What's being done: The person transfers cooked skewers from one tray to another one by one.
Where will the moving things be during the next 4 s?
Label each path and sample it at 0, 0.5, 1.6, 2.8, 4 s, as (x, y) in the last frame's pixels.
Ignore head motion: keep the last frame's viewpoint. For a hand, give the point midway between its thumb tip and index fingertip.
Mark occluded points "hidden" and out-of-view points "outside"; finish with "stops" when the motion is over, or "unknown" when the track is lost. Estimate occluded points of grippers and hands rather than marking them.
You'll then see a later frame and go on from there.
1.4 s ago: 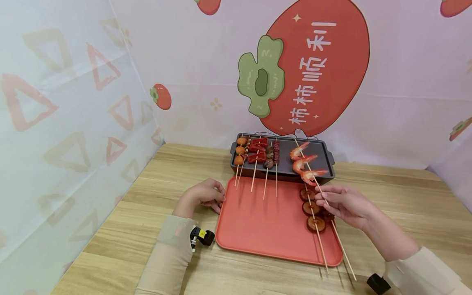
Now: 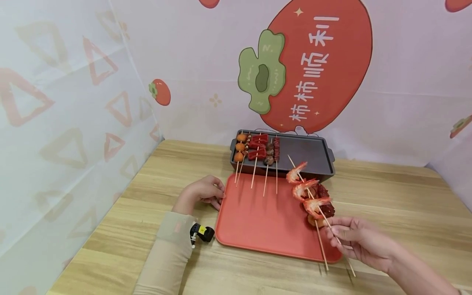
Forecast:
shrimp skewer: (307, 188) (304, 199) (301, 207) (298, 215) (298, 215)
right hand: (326, 229) (327, 244) (316, 248) (317, 252) (346, 194)

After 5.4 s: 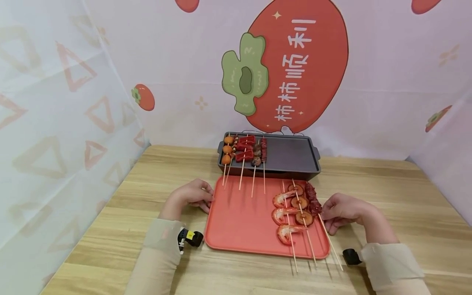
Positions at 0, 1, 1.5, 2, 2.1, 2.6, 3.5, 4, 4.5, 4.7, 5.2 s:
left hand: (209, 200) (211, 170) (235, 170) (253, 167) (254, 166) (263, 167) (268, 168) (271, 171) stops

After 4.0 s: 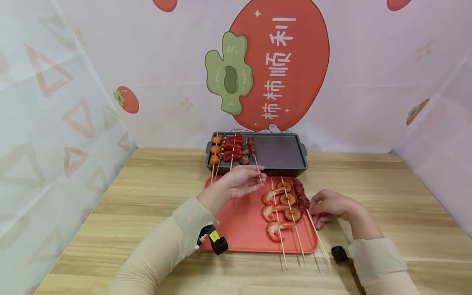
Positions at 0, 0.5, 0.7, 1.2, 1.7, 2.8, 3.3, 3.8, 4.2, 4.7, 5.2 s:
thin dark red meat skewer: (253, 148) (253, 149) (253, 148) (253, 147) (257, 147) (265, 171) (267, 185) (267, 192) (264, 196) (261, 197) (259, 197)
left hand: (259, 170) (260, 169) (260, 170) (259, 171) (261, 178) (268, 216) (270, 236) (269, 245) (267, 249) (264, 243) (263, 240)

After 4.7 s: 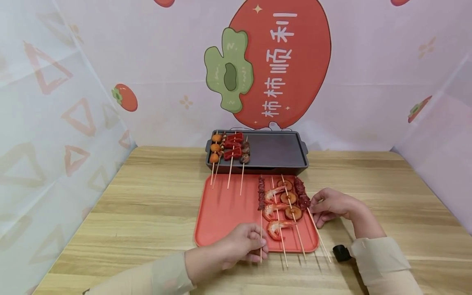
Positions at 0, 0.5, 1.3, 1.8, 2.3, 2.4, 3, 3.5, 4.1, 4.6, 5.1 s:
left hand: (264, 243) (263, 240) (254, 229) (234, 198) (238, 178) (241, 176) (248, 172) (246, 172) (249, 170) stops

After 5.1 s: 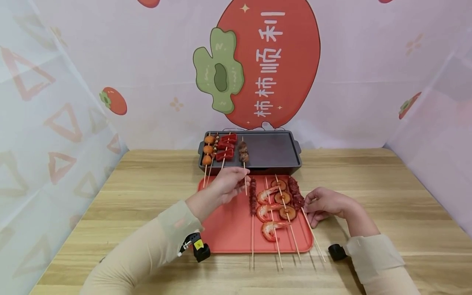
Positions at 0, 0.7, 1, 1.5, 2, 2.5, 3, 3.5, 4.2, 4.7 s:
brown meat chunk skewer: (243, 152) (245, 150) (245, 155) (247, 166) (245, 175) (245, 183) (246, 191) (244, 195) stops
left hand: (245, 172) (244, 173) (244, 181) (244, 197) (242, 207) (241, 217) (241, 226) (238, 231) (241, 227) (242, 226)

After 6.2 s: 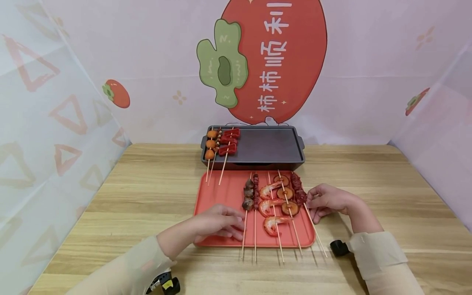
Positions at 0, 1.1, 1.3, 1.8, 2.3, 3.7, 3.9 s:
left hand: (240, 219) (226, 188) (220, 170) (214, 157) (216, 164) (228, 162) (228, 161)

